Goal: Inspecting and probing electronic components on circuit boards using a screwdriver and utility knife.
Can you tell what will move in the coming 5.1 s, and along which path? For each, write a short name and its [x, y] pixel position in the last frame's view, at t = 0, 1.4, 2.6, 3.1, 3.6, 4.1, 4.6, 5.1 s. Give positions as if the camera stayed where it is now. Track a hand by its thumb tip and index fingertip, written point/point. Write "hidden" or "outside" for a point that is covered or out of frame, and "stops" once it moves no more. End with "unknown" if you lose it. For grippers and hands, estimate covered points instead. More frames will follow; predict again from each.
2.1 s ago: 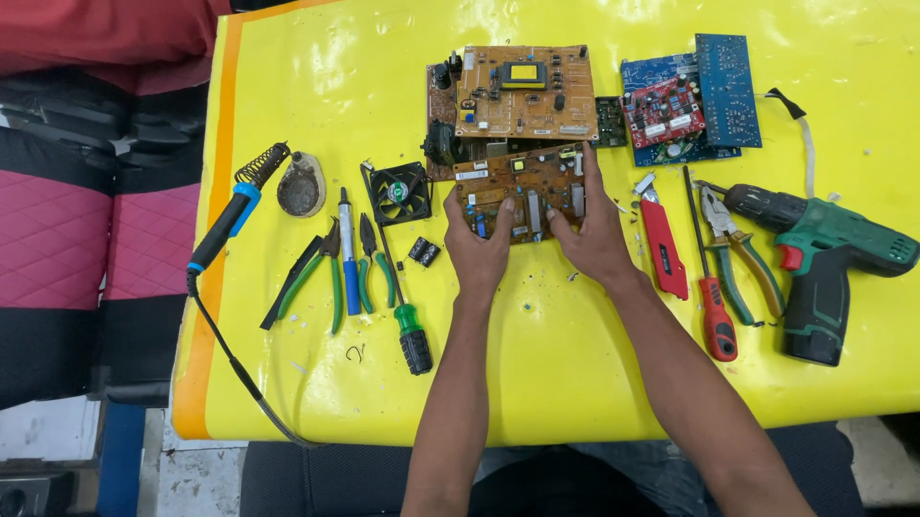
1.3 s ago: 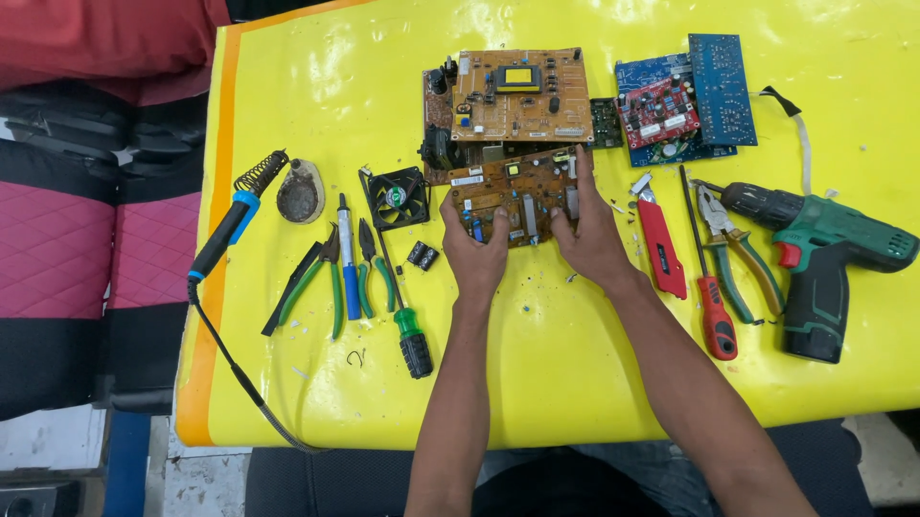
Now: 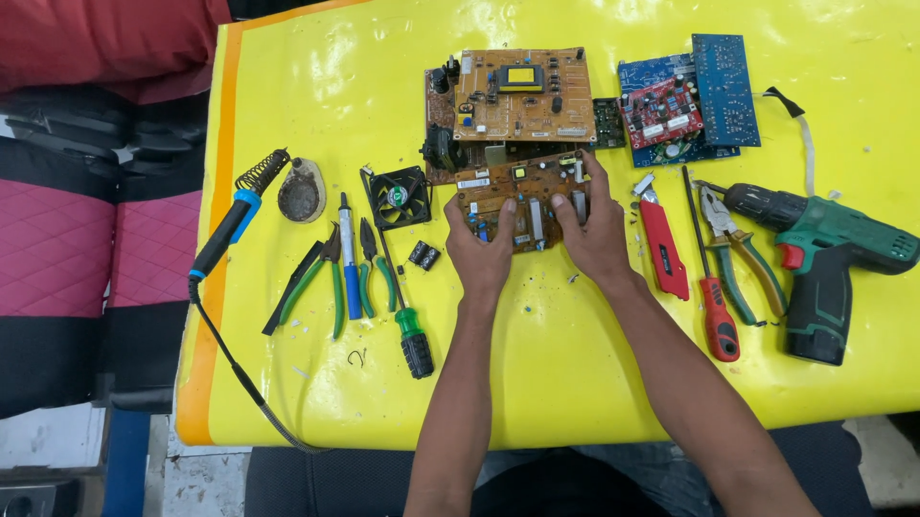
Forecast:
left hand: [513, 202]/[461, 191] [517, 208]/[476, 203] [511, 204]/[475, 207] [511, 203]/[477, 214] [522, 210]/[471, 201] [529, 211]/[471, 202] [522, 217]/[465, 196] [509, 211]/[472, 191]
right hand: [562, 198]/[582, 153] [549, 191]/[581, 158] [561, 189]/[580, 176] [555, 193]/[579, 176] [548, 194]/[580, 173] [550, 197]/[585, 185] [561, 204]/[582, 148] [561, 209]/[583, 150]

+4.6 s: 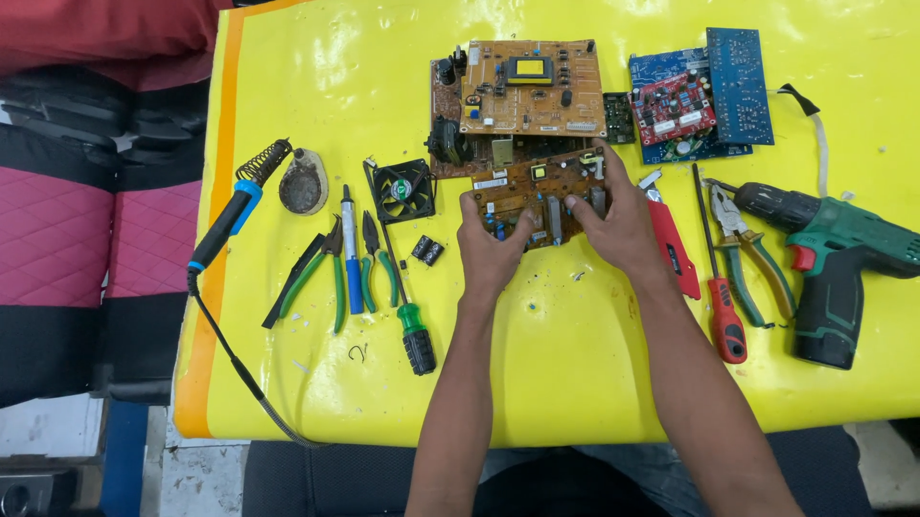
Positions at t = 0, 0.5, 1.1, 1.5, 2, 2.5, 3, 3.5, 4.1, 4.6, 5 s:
small brown circuit board with silver heatsinks: [538, 201] [531, 195] [527, 190] [522, 188] [515, 186] stops
left hand: [529, 213]/[471, 191] [516, 207]/[478, 186] [514, 209]/[470, 179] [520, 216]/[465, 177] [504, 207]/[452, 177] [510, 209]/[455, 174] stops
right hand: [570, 202]/[593, 143] [570, 206]/[593, 146] [574, 198]/[601, 135] [565, 206]/[592, 134] [566, 209]/[588, 150] [565, 207]/[573, 164] [560, 212]/[569, 164] [565, 207]/[578, 163] [563, 211]/[566, 168] stops

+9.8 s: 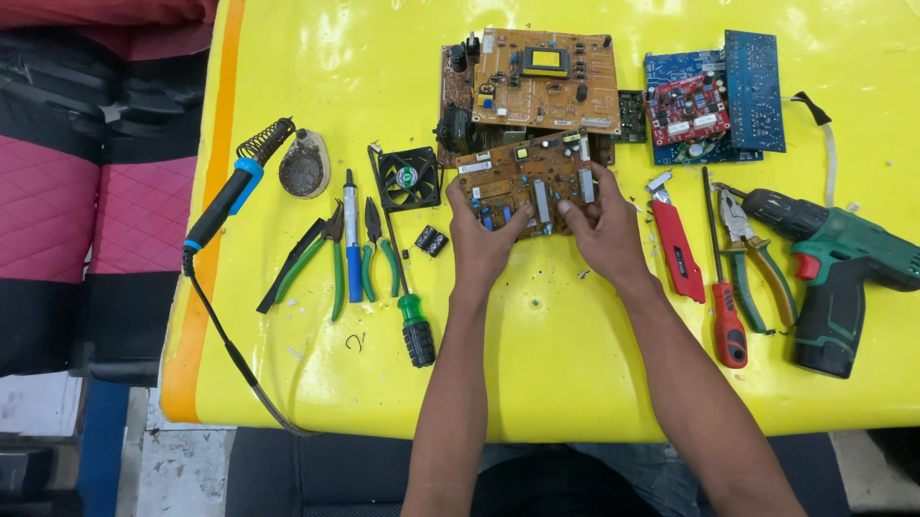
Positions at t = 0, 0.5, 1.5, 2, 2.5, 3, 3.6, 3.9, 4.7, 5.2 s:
small brown circuit board with silver heatsinks: [525, 184] [533, 190] [531, 192] [535, 193] [541, 197] [541, 198] [545, 199] [540, 197] [540, 190] [536, 185]
left hand: [530, 205]/[463, 175] [535, 199]/[471, 178] [535, 199]/[465, 184] [536, 198]/[469, 181] [544, 199]/[476, 181] [543, 197]/[480, 186] [534, 197]/[486, 190] [531, 193]/[482, 192] [540, 203]/[479, 178] [537, 206]/[472, 172]
right hand: [566, 203]/[579, 163] [576, 187]/[593, 165] [584, 195]/[589, 165] [588, 192]/[590, 169] [583, 188]/[593, 180] [567, 195]/[594, 176] [587, 182]/[599, 181] [567, 197]/[594, 169] [571, 206]/[598, 153] [574, 209]/[599, 142]

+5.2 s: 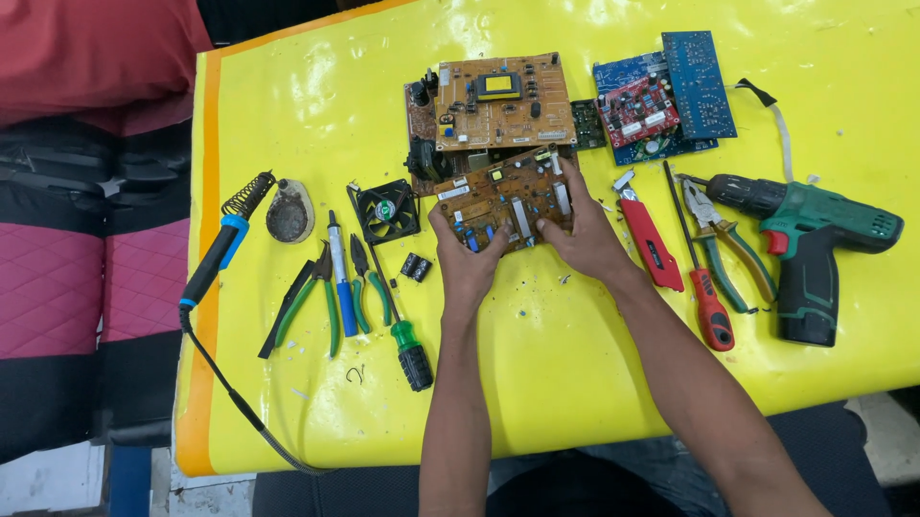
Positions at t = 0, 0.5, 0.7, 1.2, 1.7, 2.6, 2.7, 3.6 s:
left hand: [506, 223]/[443, 199] [501, 227]/[442, 201] [497, 231]/[444, 199] [504, 229]/[438, 189] [497, 231]/[438, 193] [489, 234]/[453, 203] [499, 235]/[457, 199] [493, 229]/[447, 198]

